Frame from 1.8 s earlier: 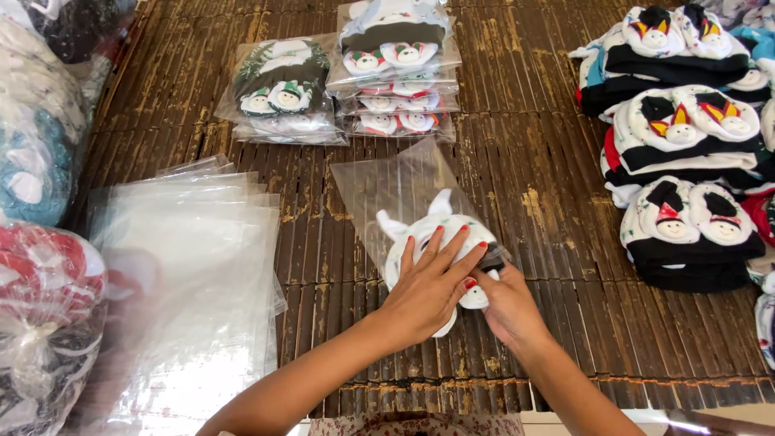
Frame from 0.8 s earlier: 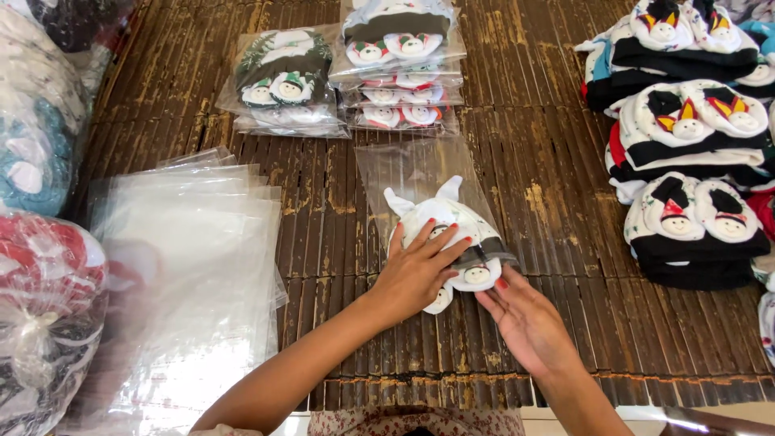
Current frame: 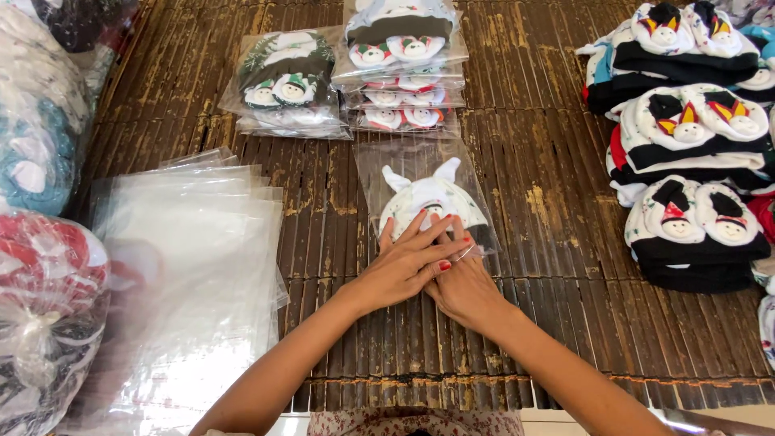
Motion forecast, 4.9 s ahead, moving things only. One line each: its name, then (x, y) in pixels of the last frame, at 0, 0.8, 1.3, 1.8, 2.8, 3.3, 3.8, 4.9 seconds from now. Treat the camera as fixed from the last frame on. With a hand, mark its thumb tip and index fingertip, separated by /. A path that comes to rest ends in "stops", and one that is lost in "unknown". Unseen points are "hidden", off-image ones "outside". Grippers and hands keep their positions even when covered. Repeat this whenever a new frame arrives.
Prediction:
clear plastic bag: (424, 206) (424, 231) (426, 233) (427, 242) stops
white snowman hat and booties set: (434, 220) (422, 215) (420, 211) (418, 210) (425, 211) stops
left hand: (446, 263)/(466, 242) (444, 292)/(469, 275) (449, 305)/(464, 284) (367, 252)/(353, 217) (417, 205)/(431, 188) (416, 208)/(428, 189) (408, 192)/(418, 165) (407, 197)/(412, 164)
right hand: (423, 278)/(425, 237) (396, 287)/(378, 248) (389, 254)/(395, 209) (474, 320)/(453, 308) (425, 259)/(437, 233) (435, 274)/(440, 233) (414, 276)/(419, 246) (395, 269)/(405, 239)

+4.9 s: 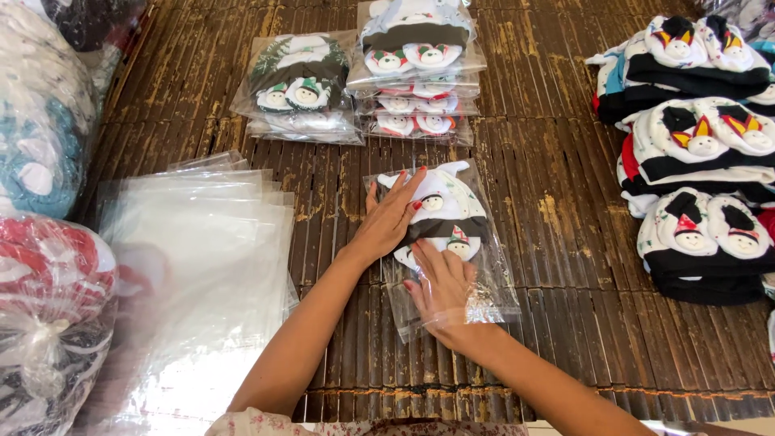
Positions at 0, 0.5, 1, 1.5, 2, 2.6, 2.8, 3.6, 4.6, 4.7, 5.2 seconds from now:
clear plastic bag: (441, 248) (439, 248) (440, 247) (440, 246) (438, 246) (439, 245) (439, 246) (439, 246) (445, 234) (444, 226) (447, 219)
left hand: (417, 203)/(424, 171) (416, 198)/(423, 163) (413, 200)/(419, 164) (413, 206)/(414, 164) (414, 207)/(417, 163) (414, 207)/(417, 163) (415, 206)/(416, 164) (402, 198)/(396, 147) (382, 265)/(382, 261) (382, 256)/(382, 252) (375, 264)/(380, 260)
right hand: (404, 275)/(414, 246) (402, 279)/(413, 250) (398, 275)/(406, 243) (397, 290)/(417, 234) (388, 283)/(407, 239) (416, 275)/(441, 227) (407, 288)/(425, 237) (449, 353)/(438, 299) (510, 247)/(513, 257) (513, 244)/(510, 251) (510, 265)/(506, 267)

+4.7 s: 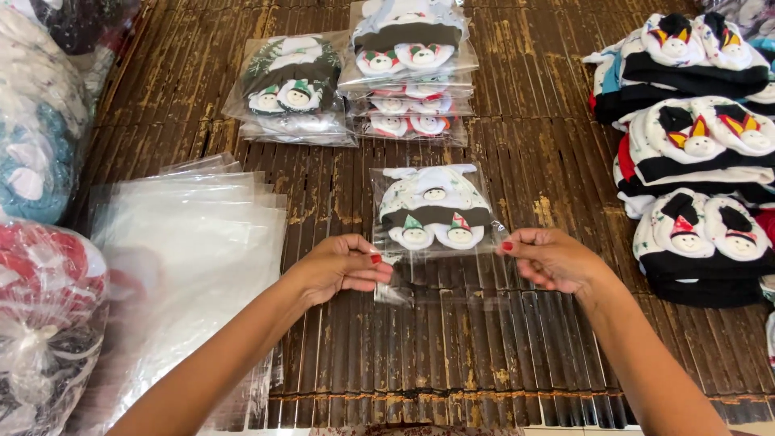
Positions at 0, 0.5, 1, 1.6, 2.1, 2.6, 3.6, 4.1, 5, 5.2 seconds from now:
clear plastic bag: (438, 228) (440, 221) (434, 210) (424, 226) (390, 226) (390, 237) stops
white snowman hat and booties set: (435, 210) (440, 220) (435, 210) (423, 224) (389, 223) (386, 234) stops
bagged dark green hat set: (288, 78) (288, 78) (288, 78) (288, 78) (288, 78) (287, 84) (288, 157) (363, 161) (343, 168) (349, 157)
left hand: (376, 259)/(376, 254) (370, 267)/(375, 262) (395, 224)/(369, 206) (392, 222)/(370, 208) (359, 230)/(348, 204) (230, 98)/(232, 111) (219, 136)/(216, 138) (301, 169)/(284, 135) (277, 206)/(282, 204) (272, 193)/(309, 203)
right hand: (507, 246)/(505, 253) (504, 267)/(501, 268) (500, 220)/(514, 213) (469, 274)/(478, 229) (458, 283)/(459, 237) (463, 269)/(467, 230) (371, 170)/(366, 168) (448, 149)/(452, 149) (404, 188)/(420, 175) (400, 197)/(417, 183)

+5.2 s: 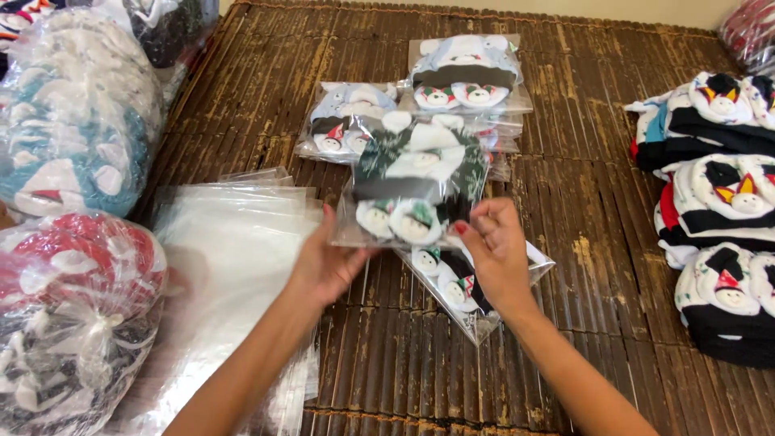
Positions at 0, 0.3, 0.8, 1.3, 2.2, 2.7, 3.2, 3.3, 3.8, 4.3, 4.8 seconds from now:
clear plastic bag: (466, 281) (466, 281) (466, 281) (466, 255) (473, 260) (456, 219) (346, 48) (354, 72) (359, 89) stops
white snowman hat and booties set: (458, 276) (458, 276) (458, 276) (465, 248) (473, 256) (456, 218) (347, 47) (354, 72) (359, 87) stops
bagged dark green hat set: (414, 179) (418, 197) (300, 57) (353, 89) (364, 90) (364, 90) (364, 90) (364, 90) hidden hidden hidden
white baby hat with black brim: (729, 315) (729, 315) (729, 315) (729, 315) (729, 315) (729, 315) (729, 315) (729, 315) (729, 315) (729, 315) (765, 302)
white snowman bootie: (728, 279) (728, 279) (728, 279) (728, 279) (728, 279) (728, 279) (728, 279) (728, 279) (728, 279) (728, 279) (732, 263)
white snowman bootie: (767, 282) (767, 282) (767, 282) (767, 282) (767, 282) (767, 282) (767, 282) (767, 282) (767, 282) (767, 282) outside
left hand: (329, 207)/(358, 218) (371, 224)/(372, 217) (264, 102)/(254, 92) (320, 111)/(312, 94) (427, 244)/(416, 246) (408, 213)/(397, 200) (310, 55)/(302, 45) (316, 72)/(307, 62) (313, 98)/(312, 85) (341, 92)/(319, 59) (437, 227)/(445, 200)
right hand: (458, 221)/(475, 209) (459, 239)/(469, 225) (502, 281)/(498, 255) (519, 290)/(512, 269) (516, 296)/(518, 291) (505, 305)/(496, 288) (508, 302)/(499, 297) (508, 301)/(499, 297) (509, 299)/(500, 294) (539, 302)/(534, 291) (698, 318)/(697, 288)

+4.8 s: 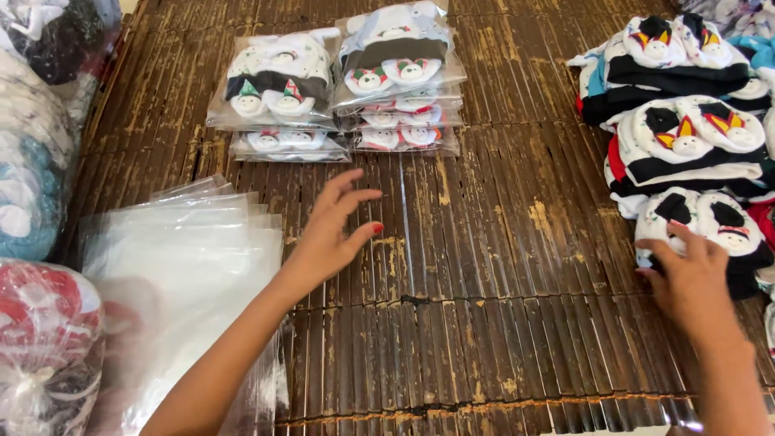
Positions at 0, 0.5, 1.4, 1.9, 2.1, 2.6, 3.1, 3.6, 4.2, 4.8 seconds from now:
white baby hat with black brim: (705, 248) (655, 225) (436, 286) (423, 270) (422, 270) (428, 270) (433, 270) (433, 265) (435, 267) (441, 265)
white snowman bootie: (672, 216) (599, 239) (411, 299) (389, 285) (404, 283) stops
white snowman bootie: (730, 223) (637, 239) (460, 270) (510, 252) (512, 253) (517, 257) stops
left hand: (376, 226)/(381, 197) (402, 285)/(416, 269) (428, 268)/(402, 226) (409, 240)/(396, 215) (399, 237)/(396, 217) (410, 245)/(403, 246) (395, 232)/(386, 240) (408, 232)/(397, 217) (413, 229)/(398, 236) (409, 231)/(395, 230)
right hand: (646, 273)/(643, 244) (634, 231)/(651, 219) (453, 260)/(472, 249) (499, 245)/(494, 217) (471, 217)/(476, 216) (458, 231)/(452, 220) (452, 227)/(467, 229) (431, 298)/(426, 291) (441, 308)/(443, 318) (455, 221)/(468, 221)

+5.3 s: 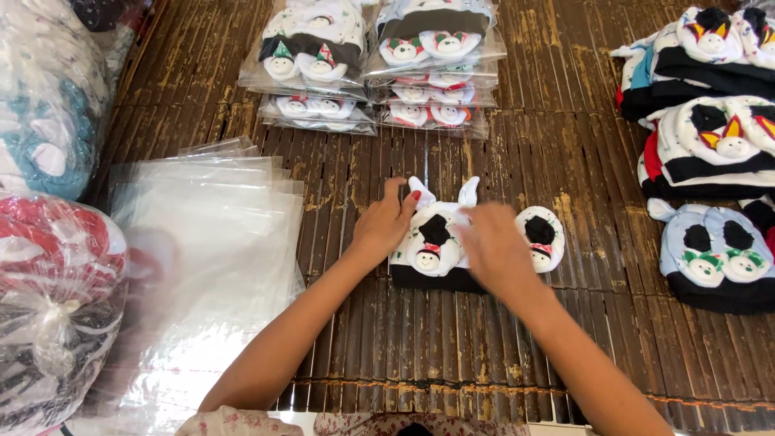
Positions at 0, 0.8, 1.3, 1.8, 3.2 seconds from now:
white snowman bootie: (435, 242) (471, 230) (482, 230) (432, 267) (423, 285)
left hand: (412, 191)/(401, 187) (432, 288)/(439, 264) (421, 270)/(422, 265) (421, 245)/(425, 243) (409, 273)/(412, 265)
right hand: (456, 227)/(459, 211) (488, 243)/(482, 222) (485, 238)/(478, 218) (435, 288)/(422, 275) (437, 281)/(441, 272)

